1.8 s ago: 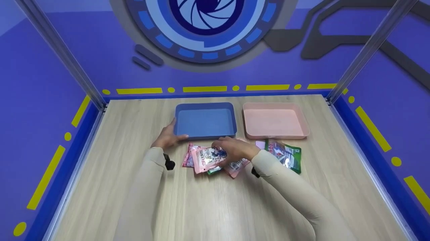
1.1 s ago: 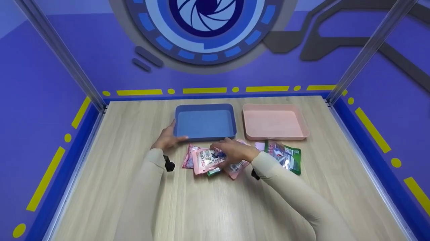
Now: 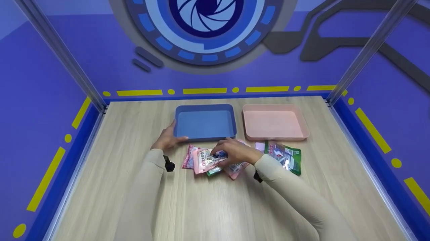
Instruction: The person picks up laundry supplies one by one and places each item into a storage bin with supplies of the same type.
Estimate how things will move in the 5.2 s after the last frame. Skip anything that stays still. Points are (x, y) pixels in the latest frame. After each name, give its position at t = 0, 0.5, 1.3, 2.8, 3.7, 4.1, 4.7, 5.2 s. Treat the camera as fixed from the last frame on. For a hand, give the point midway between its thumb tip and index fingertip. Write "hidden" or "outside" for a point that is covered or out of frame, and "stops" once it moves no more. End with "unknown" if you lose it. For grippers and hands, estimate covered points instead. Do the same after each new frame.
pink laundry pouch with blue flower print: (214, 158) (215, 158) (216, 157) (217, 156) (218, 153) (217, 151) (218, 145) (218, 142)
right hand: (216, 163) (217, 165) (219, 165) (221, 162) (221, 158) (221, 157) (221, 151) (221, 148)

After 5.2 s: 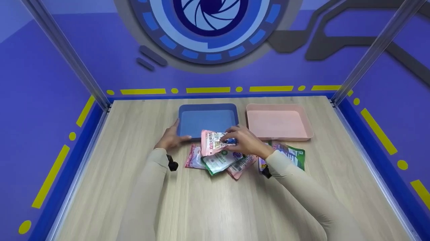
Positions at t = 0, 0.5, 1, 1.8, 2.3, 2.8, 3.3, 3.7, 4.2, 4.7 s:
pink laundry pouch with blue flower print: (221, 141) (220, 138) (219, 134) (219, 129) (220, 126) (219, 125) (218, 123) (217, 121) stops
right hand: (224, 148) (224, 144) (223, 140) (222, 134) (222, 130) (221, 128) (220, 125) (220, 123) (220, 121) (220, 120)

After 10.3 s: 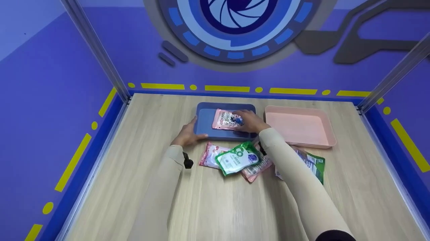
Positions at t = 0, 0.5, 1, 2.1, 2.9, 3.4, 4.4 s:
right hand: (235, 123) (234, 125) (236, 129) (236, 146) (234, 157) (234, 162) (236, 164)

